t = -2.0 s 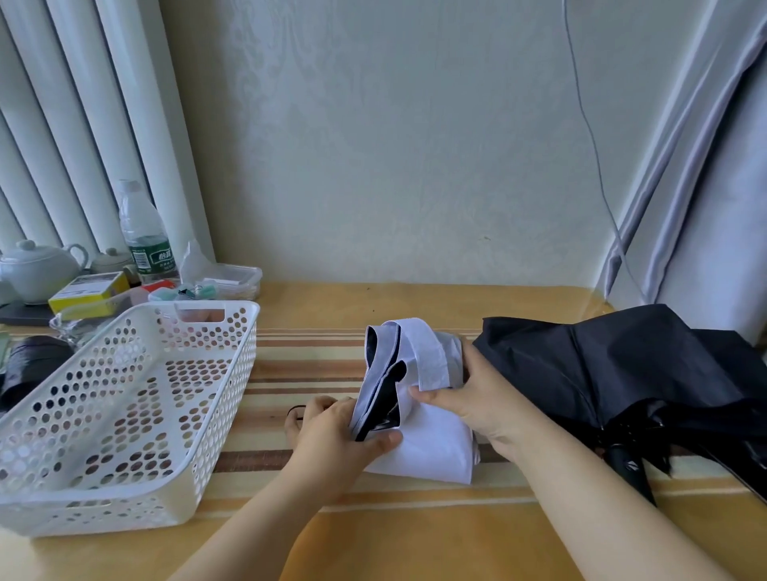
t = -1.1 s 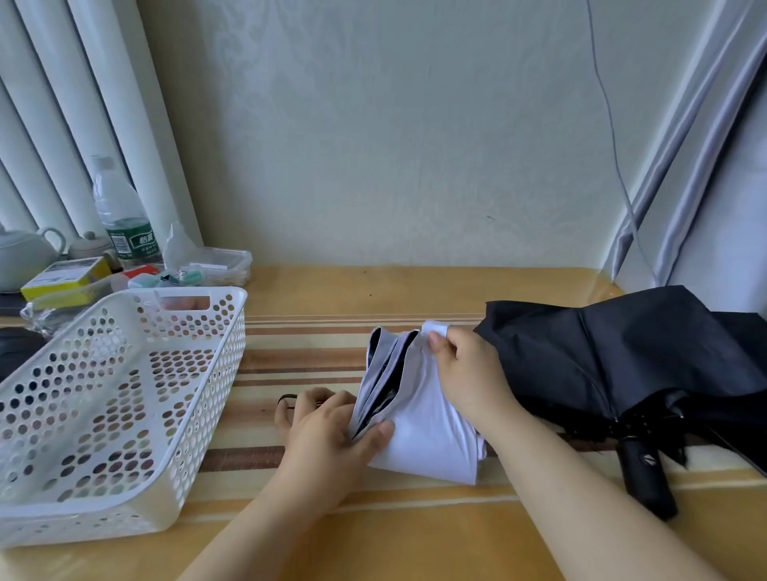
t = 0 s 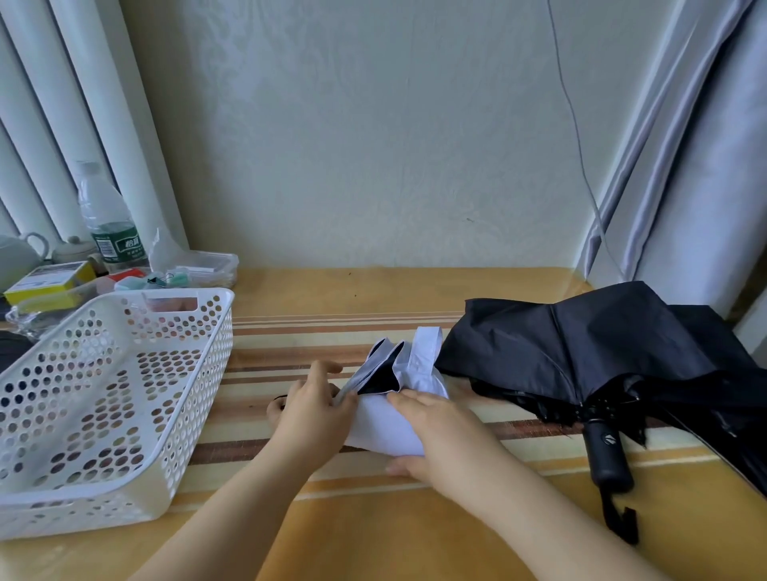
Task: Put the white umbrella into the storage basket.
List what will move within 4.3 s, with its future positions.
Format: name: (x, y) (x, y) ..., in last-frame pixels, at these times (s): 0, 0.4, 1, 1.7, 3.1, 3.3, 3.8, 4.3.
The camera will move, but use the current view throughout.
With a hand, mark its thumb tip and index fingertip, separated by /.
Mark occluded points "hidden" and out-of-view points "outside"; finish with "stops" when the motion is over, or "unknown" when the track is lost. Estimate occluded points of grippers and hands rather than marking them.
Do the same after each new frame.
white folding umbrella: (383, 422) (375, 421) (380, 421) (381, 377) (351, 368) (355, 371) (375, 367) (378, 370)
left hand: (341, 381)/(345, 371) (344, 386)/(366, 375) (370, 432)/(383, 400) (365, 402)/(369, 378) (368, 381)/(361, 375) (377, 380)/(361, 375) (362, 441)/(357, 393) (414, 393)/(416, 362)
right hand: (379, 457)/(376, 376) (354, 454)/(357, 372) (403, 445)/(419, 432) (413, 405)/(385, 350) (385, 399)/(379, 363) (374, 399)/(379, 360) (359, 342)/(366, 356) (386, 311)/(387, 339)

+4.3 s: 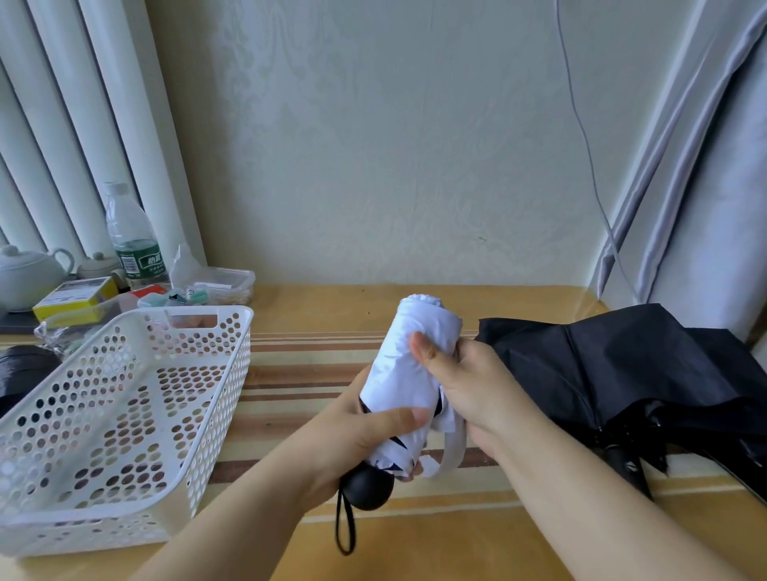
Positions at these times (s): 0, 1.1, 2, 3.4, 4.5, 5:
white folding umbrella: (399, 393) (332, 374) (380, 454) (370, 419) (348, 447) (360, 448)
left hand: (436, 417)/(436, 385) (359, 405)/(344, 394) (363, 479)/(393, 443) (386, 449)/(399, 416) (368, 477)/(374, 479) (389, 476)/(380, 453)
right hand: (408, 335)/(407, 361) (512, 422)/(484, 396) (411, 411)/(437, 407) (405, 389)/(409, 417) (420, 446)/(430, 457) (388, 428)/(398, 427)

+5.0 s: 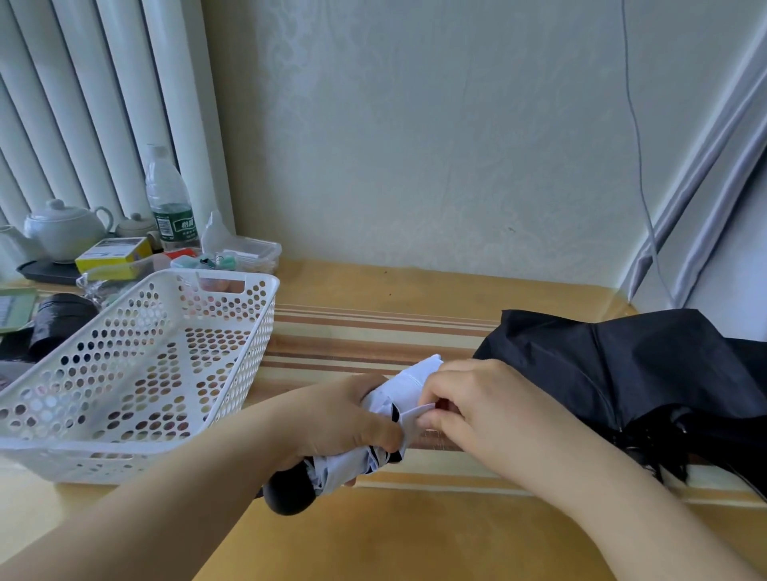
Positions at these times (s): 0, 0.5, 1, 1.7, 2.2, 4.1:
white folding umbrella: (378, 419) (411, 398) (401, 376) (395, 355) (434, 379) (135, 364)
left hand: (403, 449)/(396, 426) (448, 400)/(433, 391) (423, 420)/(422, 412) (417, 397)/(414, 406) (415, 362)/(440, 420) (127, 396)/(88, 397)
right hand: (407, 402)/(416, 403) (406, 351)/(419, 321) (403, 380)/(453, 336) (430, 405)/(391, 376) (400, 334)/(456, 305) (146, 350)/(150, 347)

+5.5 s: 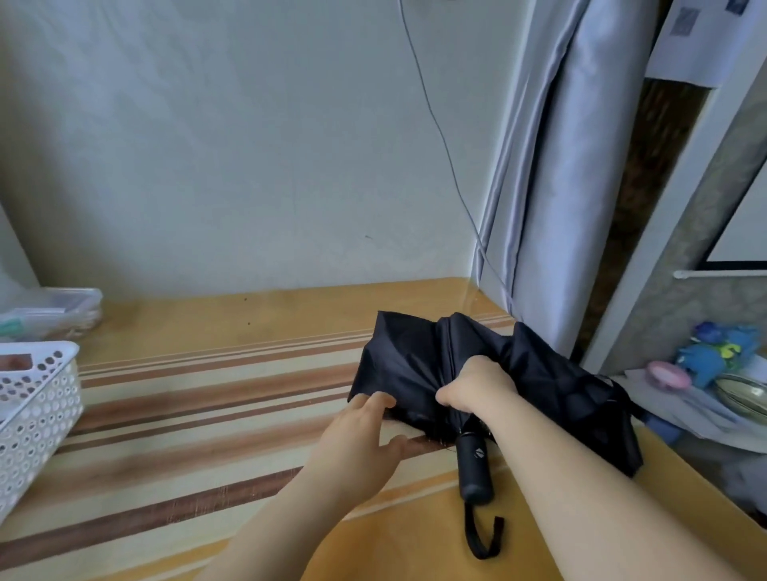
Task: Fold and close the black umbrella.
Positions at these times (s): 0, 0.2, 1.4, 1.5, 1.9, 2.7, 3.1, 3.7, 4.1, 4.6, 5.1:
black folding umbrella: (470, 377) (416, 351) (239, 330) (248, 334) (257, 332) (225, 325) (230, 329) (197, 336) (201, 345) (189, 343) (189, 330)
left hand: (408, 423)/(398, 385) (375, 386)/(357, 355) (276, 396)/(284, 396) (267, 389)/(268, 393) (291, 422)/(254, 353) (245, 389)/(220, 365) (176, 382)/(165, 368) (232, 392)/(219, 393) (222, 386)/(235, 392) (223, 392)/(224, 400) (258, 437)/(259, 427)
right hand: (447, 400)/(467, 386) (395, 362)/(431, 343) (252, 341)/(318, 287) (266, 344)/(317, 300) (283, 334)/(328, 309) (258, 342)/(282, 326) (262, 349)/(269, 336) (237, 346)/(269, 320) (251, 369)/(284, 328) (243, 368)/(272, 335) (252, 348)/(241, 357)

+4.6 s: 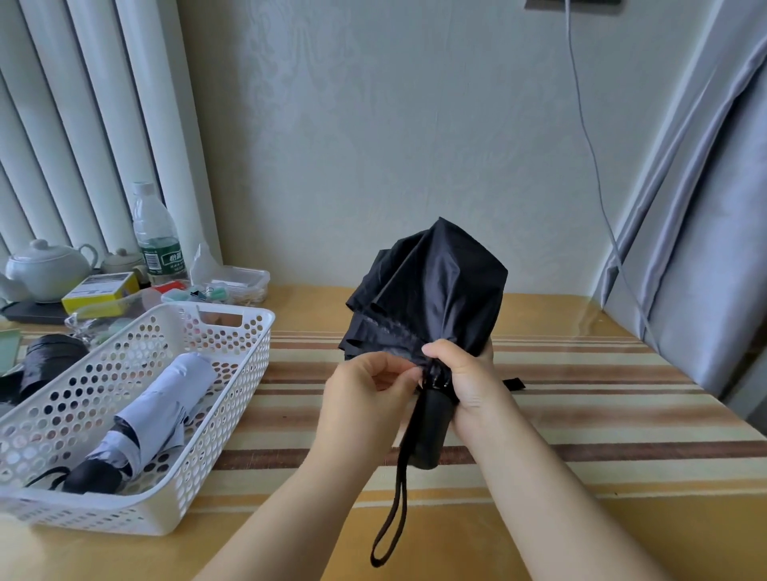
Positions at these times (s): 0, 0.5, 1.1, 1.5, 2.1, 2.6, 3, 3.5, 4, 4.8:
black folding umbrella: (434, 319) (433, 309) (437, 316) (443, 312) (426, 322) (431, 327) (442, 320) (447, 317) (439, 318) (452, 322)
left hand: (415, 366)/(420, 372) (444, 408)/(440, 400) (375, 327)/(359, 309) (408, 334)/(410, 312) (446, 418)/(429, 409) (370, 325)/(364, 327) (387, 394)/(403, 382) (399, 394)/(458, 368) (424, 362)/(426, 358) (444, 416)/(446, 429)
right hand: (418, 350)/(438, 325) (427, 334)/(415, 340) (426, 341)/(418, 340) (425, 339)/(408, 331) (408, 347)/(392, 358) (426, 350)/(412, 355) (453, 326)/(419, 332) (450, 333)/(407, 340) (422, 340)/(392, 357) (428, 341)/(412, 361)

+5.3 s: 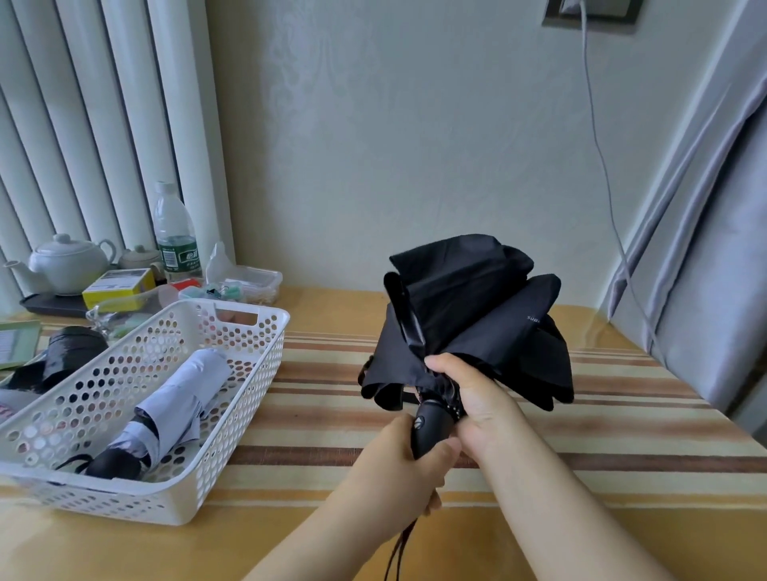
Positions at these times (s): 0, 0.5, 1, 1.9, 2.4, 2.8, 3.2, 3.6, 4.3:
black folding umbrella: (463, 333) (416, 349) (397, 343) (370, 329) (406, 342) (416, 345) (448, 342) (445, 325) (425, 306)
left hand: (455, 431)/(442, 438) (461, 425)/(470, 406) (429, 338)/(415, 355) (404, 331)/(383, 313) (331, 358)/(335, 361) (361, 313)/(362, 315) (391, 356)/(386, 364) (448, 371)/(441, 357) (422, 370)/(403, 358)
right hand: (415, 363)/(415, 364) (420, 389)/(429, 379) (418, 386)/(457, 305) (386, 399)/(416, 307) (426, 401)/(442, 310) (451, 405)/(455, 307) (450, 383)/(473, 327) (428, 359)/(449, 335) (419, 340)/(433, 306)

